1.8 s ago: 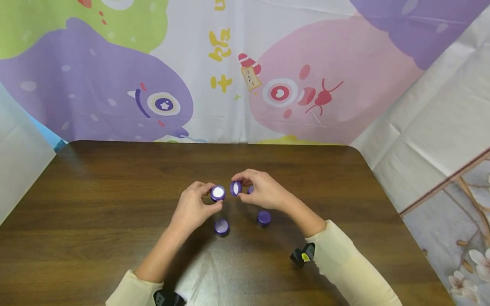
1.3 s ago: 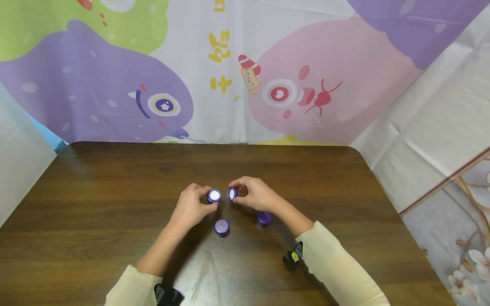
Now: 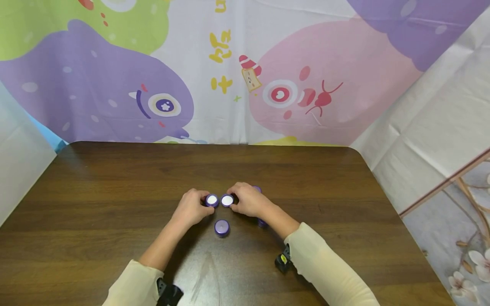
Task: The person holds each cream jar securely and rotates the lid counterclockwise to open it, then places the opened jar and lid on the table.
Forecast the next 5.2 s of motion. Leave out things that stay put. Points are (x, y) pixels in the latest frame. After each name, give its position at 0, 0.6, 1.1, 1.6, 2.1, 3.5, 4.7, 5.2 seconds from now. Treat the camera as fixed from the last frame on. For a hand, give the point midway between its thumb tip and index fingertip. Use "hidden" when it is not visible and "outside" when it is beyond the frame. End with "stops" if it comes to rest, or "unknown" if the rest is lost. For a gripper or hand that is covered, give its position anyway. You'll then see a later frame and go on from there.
purple cream jar with lid: (257, 190) (257, 190) (257, 190) (257, 190) (255, 192) (254, 188) (247, 191) (248, 192)
left hand: (211, 201) (215, 192) (235, 188) (248, 189) (250, 191) (252, 191) (246, 194) (245, 194)
right hand: (227, 198) (232, 191) (252, 186) (257, 189) (256, 190) (252, 186) (245, 189) (244, 189)

